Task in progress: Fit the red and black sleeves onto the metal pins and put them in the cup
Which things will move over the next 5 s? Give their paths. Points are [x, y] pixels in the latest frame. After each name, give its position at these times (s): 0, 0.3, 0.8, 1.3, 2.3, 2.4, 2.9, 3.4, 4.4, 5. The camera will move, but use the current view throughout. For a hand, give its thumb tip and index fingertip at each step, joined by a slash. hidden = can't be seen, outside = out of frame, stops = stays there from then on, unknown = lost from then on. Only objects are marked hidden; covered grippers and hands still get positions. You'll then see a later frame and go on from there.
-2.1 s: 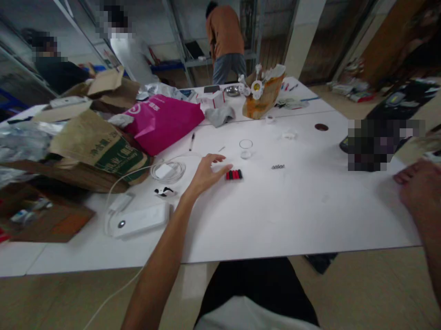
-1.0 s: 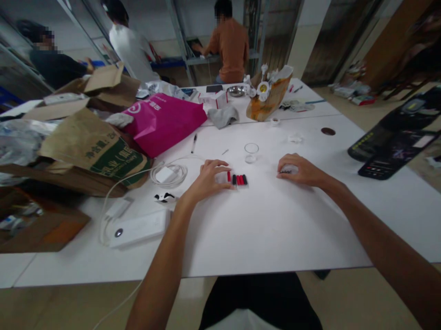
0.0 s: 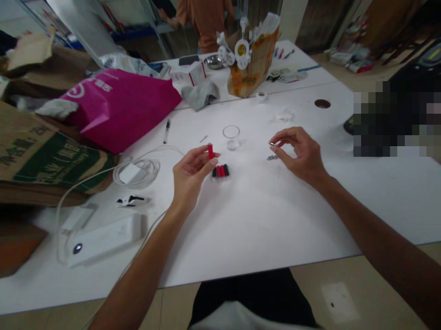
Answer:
red plastic sleeve: [210, 151] [214, 154] [213, 154] [215, 155] [239, 169] [240, 170] [241, 171] stops
small metal pin: [272, 144] [272, 145] [273, 145] [273, 146] [250, 166] [251, 168] [250, 169] stops
left hand: [221, 161]/[211, 147] [223, 163]/[215, 152] [221, 162]/[216, 152] [222, 162]/[218, 151] [240, 175]/[244, 165] [241, 176]/[245, 166] [242, 177]/[246, 168] stops
right hand: [270, 150]/[276, 140] [270, 150]/[274, 140] [271, 149]/[275, 140] [271, 150]/[275, 141] [252, 170]/[248, 168] [252, 171]/[247, 169] [251, 173]/[247, 172] stops

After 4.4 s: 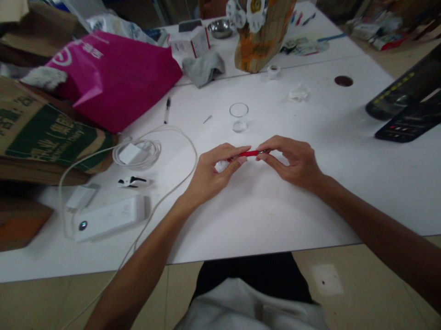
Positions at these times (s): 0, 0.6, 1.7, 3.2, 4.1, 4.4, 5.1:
red plastic sleeve: [251, 153] [251, 154] [252, 154] [250, 151] [240, 143] [231, 94] [237, 120]
small metal pin: [262, 152] [262, 153] hidden [264, 150] [252, 137] [239, 88] hidden
left hand: [250, 160]/[256, 150] [250, 160]/[256, 152] [241, 161]/[257, 151] [246, 156]/[245, 151] [235, 151]/[236, 145] [213, 138]/[210, 128] [213, 137]/[212, 133]
right hand: [258, 158]/[255, 155] [259, 159]/[254, 157] [258, 157]/[259, 158] [258, 156]/[259, 154] [249, 132]/[252, 142] [231, 90]/[240, 95] [235, 116]/[235, 117]

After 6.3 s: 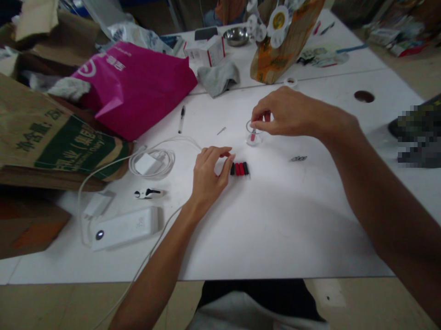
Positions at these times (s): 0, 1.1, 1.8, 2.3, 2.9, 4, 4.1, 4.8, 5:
black plastic sleeve: [232, 170] [232, 170] [238, 154] [248, 162] [254, 167] [258, 168] stops
small metal pin: [292, 159] [292, 159] [275, 158] [265, 160] [264, 166] [267, 167] stops
left hand: [234, 156]/[233, 152] [239, 183]/[238, 164] [244, 166]/[244, 142] [246, 168]/[249, 163] [248, 173]/[256, 165] [250, 175]/[258, 166] stops
right hand: [254, 128]/[255, 130] [292, 167]/[294, 160] [276, 160]/[278, 160] [269, 165]/[266, 162] [267, 170]/[262, 170] [263, 173]/[262, 170] stops

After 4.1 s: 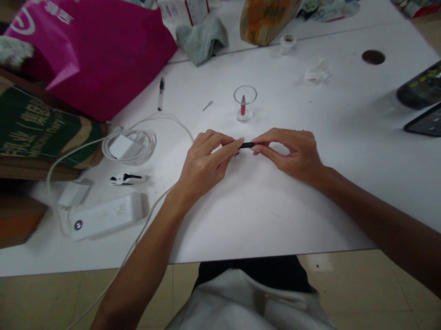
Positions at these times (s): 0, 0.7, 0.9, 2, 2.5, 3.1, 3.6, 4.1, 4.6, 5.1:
black plastic sleeve: [247, 145] [247, 145] [247, 146] [248, 146] [246, 144] [245, 142] [246, 143] [248, 145] [248, 145] [238, 134]
left hand: [237, 153]/[247, 142] [239, 153]/[247, 142] [239, 153]/[247, 142] [237, 152]/[250, 140] [239, 151]/[242, 139] [237, 149]/[238, 140] [236, 148]/[240, 141] [237, 150]/[246, 142] [237, 150]/[246, 142] [227, 142]/[232, 132]
right hand: [252, 150]/[251, 148] [252, 152]/[249, 147] [254, 151]/[250, 149] [256, 147]/[257, 151] [257, 144]/[259, 149] [256, 147]/[256, 143] [256, 147]/[258, 151] [261, 143]/[265, 156] [261, 139]/[269, 158] [244, 121]/[255, 148]

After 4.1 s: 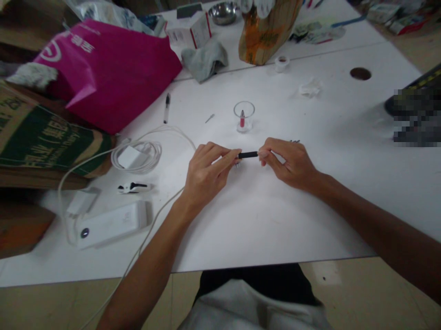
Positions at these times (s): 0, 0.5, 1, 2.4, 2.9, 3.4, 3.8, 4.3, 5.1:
black plastic sleeve: [247, 155] [248, 156] [237, 145] [240, 105] [240, 114] [238, 115] [238, 115] stops
left hand: [238, 160]/[246, 153] [238, 160]/[246, 153] [229, 153]/[233, 144] [209, 139]/[208, 130] [212, 141]/[212, 133] [212, 142]/[215, 134] stops
right hand: [259, 154]/[264, 165] [259, 150]/[267, 167] [243, 135]/[254, 158] [253, 91]/[245, 102] [246, 103]/[240, 111] [235, 111]/[238, 111] [235, 111]/[237, 112] [239, 109]/[236, 110] [250, 104]/[238, 112]

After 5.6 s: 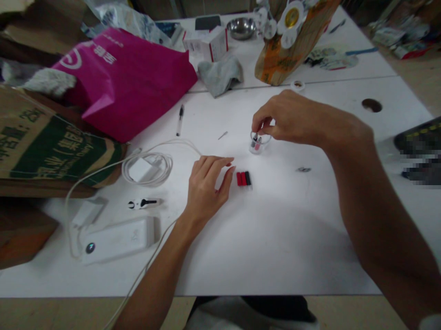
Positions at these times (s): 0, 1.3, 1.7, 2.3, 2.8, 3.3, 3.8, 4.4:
red plastic sleeve: [239, 179] [239, 179] [239, 179] [240, 172] [244, 170] [253, 173] [255, 176] [257, 178]
small metal pin: [300, 170] [300, 170] [298, 167] [291, 157] [275, 167] [265, 172] [265, 174] [265, 175]
left hand: [232, 169]/[235, 163] [242, 191]/[241, 172] [243, 192]/[241, 173] [245, 186]/[243, 166] [240, 178]/[248, 163] [243, 179]/[249, 173] [245, 182]/[254, 175] [243, 182]/[255, 176]
right hand: [256, 131]/[257, 136] [298, 175]/[302, 167] [297, 170]/[302, 169] [293, 160]/[293, 158] [276, 174]/[275, 167] [268, 179]/[267, 173] [266, 181]/[265, 175] [265, 182]/[263, 177]

